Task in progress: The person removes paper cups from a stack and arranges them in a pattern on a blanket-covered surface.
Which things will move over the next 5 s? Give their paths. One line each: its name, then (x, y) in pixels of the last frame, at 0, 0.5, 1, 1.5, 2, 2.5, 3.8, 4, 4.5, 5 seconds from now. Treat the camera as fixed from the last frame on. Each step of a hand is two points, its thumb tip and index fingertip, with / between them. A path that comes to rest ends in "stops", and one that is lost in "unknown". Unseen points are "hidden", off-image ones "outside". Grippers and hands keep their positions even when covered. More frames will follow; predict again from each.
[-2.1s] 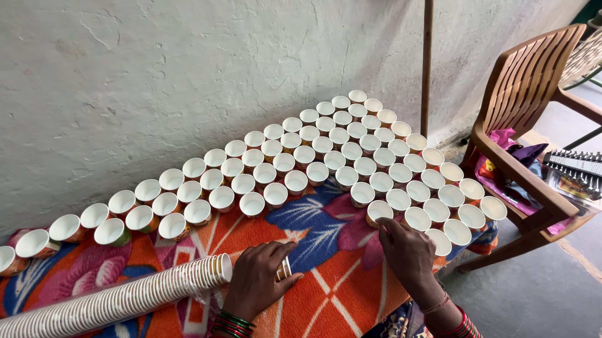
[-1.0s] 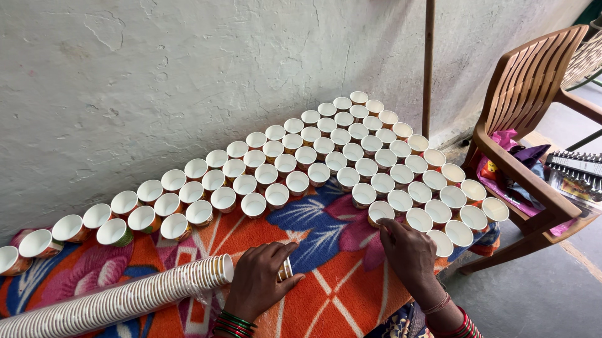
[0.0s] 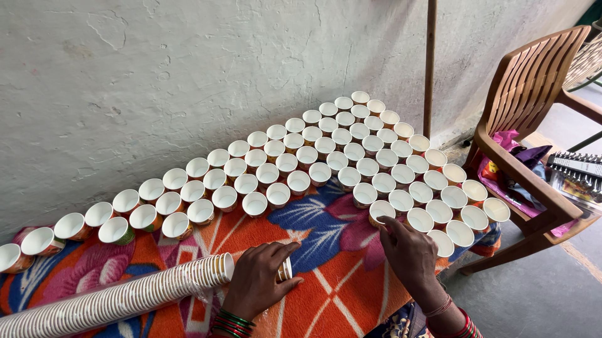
yellow paper cup: hidden hidden hidden hidden hidden (300, 275) (303, 264) (304, 265) (312, 260) (333, 247)
yellow paper cup (base of short stack): (281, 269) (277, 268) (274, 265) (275, 264) (283, 268) (290, 279) (284, 276) (284, 276) (286, 274) (292, 271)
left hand: (301, 283)/(296, 243) (292, 285)/(290, 237) (290, 279)/(281, 238) (291, 277)/(281, 236) (298, 281)/(290, 237) (307, 296)/(306, 250) (303, 285)/(295, 247) (305, 286)/(295, 250) (303, 284)/(299, 246) (307, 282)/(302, 243)
right hand: (381, 231)/(383, 220) (332, 270)/(328, 262) (321, 287)/(316, 280) (318, 293)/(312, 285) (315, 295)/(308, 275) (312, 295)/(312, 280) (319, 283)/(317, 269) (318, 281)/(320, 272) (328, 274)/(327, 269) (347, 263)/(345, 254)

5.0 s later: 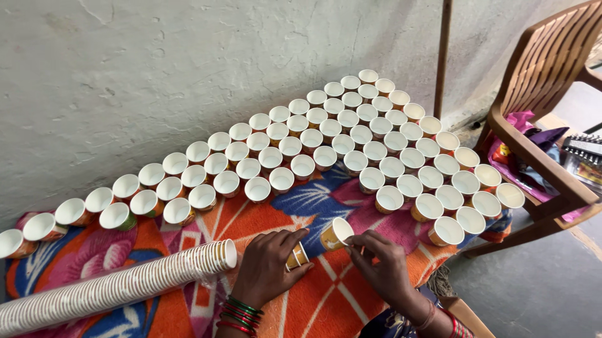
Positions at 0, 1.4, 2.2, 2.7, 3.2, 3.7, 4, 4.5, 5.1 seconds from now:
yellow paper cup: (337, 234) (408, 222) stops
right hand: (350, 249)/(349, 241) (409, 241)/(409, 234) (407, 241)/(408, 233) (408, 241)/(409, 233) (388, 251)/(387, 241) (317, 275)/(315, 257) (313, 278)/(314, 263) (320, 272)/(319, 260) (322, 267)/(324, 251)

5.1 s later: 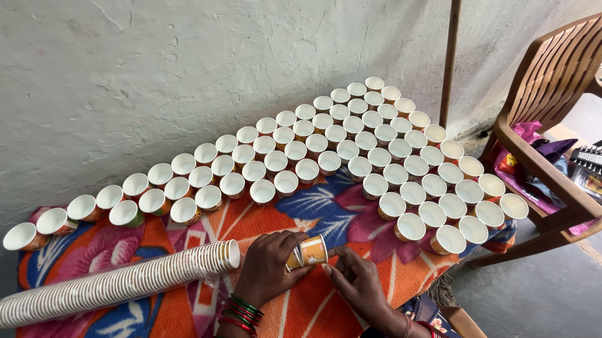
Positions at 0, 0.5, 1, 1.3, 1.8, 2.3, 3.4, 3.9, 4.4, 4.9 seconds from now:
yellow paper cup: (313, 251) (317, 252) (326, 256) (352, 259) (417, 258) (424, 251) stops
left hand: (309, 269)/(303, 235) (309, 268)/(305, 238) (309, 267)/(305, 232) (309, 268)/(305, 230) (308, 268)/(306, 227) (310, 268)/(306, 227) (309, 269)/(307, 226) (309, 269)/(307, 226) (306, 274)/(308, 222) (303, 274)/(299, 219)
right hand: (326, 269)/(329, 254) (330, 266)/(330, 260) (341, 270)/(340, 263) (367, 275)/(366, 267) (423, 278)/(429, 272) (426, 269)/(430, 264) (427, 268)/(429, 262) (429, 271)/(432, 255) (367, 290)/(362, 283) (308, 273)/(303, 257)

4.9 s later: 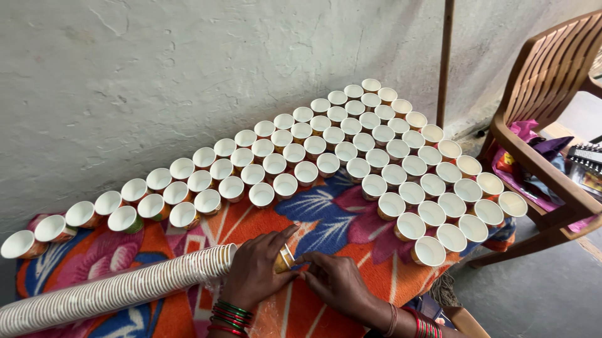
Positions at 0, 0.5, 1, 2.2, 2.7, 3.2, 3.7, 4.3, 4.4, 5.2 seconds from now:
yellow paper cup: (284, 259) (288, 259) (315, 240) (336, 185) (334, 183) stops
yellow paper cup (base of short stack): hidden hidden (282, 260) (283, 263) (283, 264) (282, 263) (282, 262) (289, 264) (289, 264) (295, 251)
right hand: (307, 275)/(301, 259) (301, 271)/(303, 260) (334, 252)/(334, 246) (347, 195)/(347, 191) (345, 193)/(344, 189) (344, 193)/(344, 189) (339, 205)/(336, 199) (304, 269)/(301, 263) (304, 270)/(302, 265) (312, 259)/(312, 251)

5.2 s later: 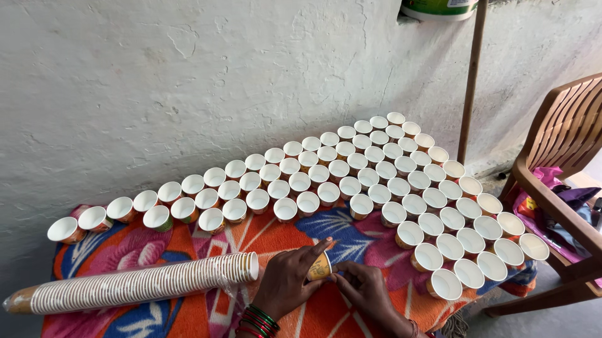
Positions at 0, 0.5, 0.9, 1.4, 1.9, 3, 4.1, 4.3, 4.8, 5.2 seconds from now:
yellow paper cup (base of short stack): (319, 267) (320, 265) (329, 258) (365, 235) (369, 229) (373, 225) stops
right hand: (333, 278)/(334, 270) (335, 275)/(335, 266) (344, 269)/(345, 261) (373, 252)/(374, 246) (377, 245)/(378, 242) (378, 239)/(379, 237) (366, 273)/(364, 271) (364, 305)/(364, 297) (439, 303)/(442, 294) (443, 302)/(445, 294)

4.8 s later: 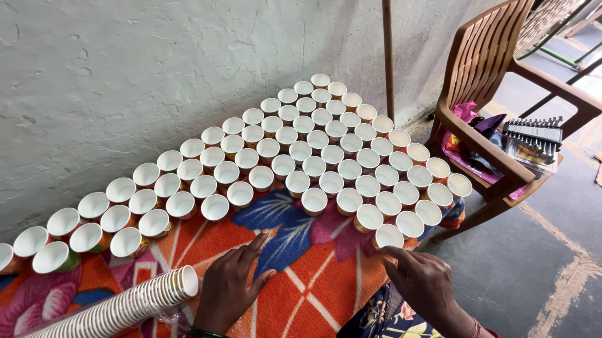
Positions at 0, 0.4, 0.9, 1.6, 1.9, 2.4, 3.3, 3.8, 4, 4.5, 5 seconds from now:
right hand: (384, 262)/(385, 252) (387, 259)/(388, 251) (390, 260)/(392, 251) (383, 241)/(386, 236) (370, 238)/(373, 227) (369, 235)/(370, 231) (418, 230)/(419, 225) (413, 242)/(413, 235) (432, 233)/(432, 226) (452, 217)/(451, 212) (443, 212)/(443, 206)

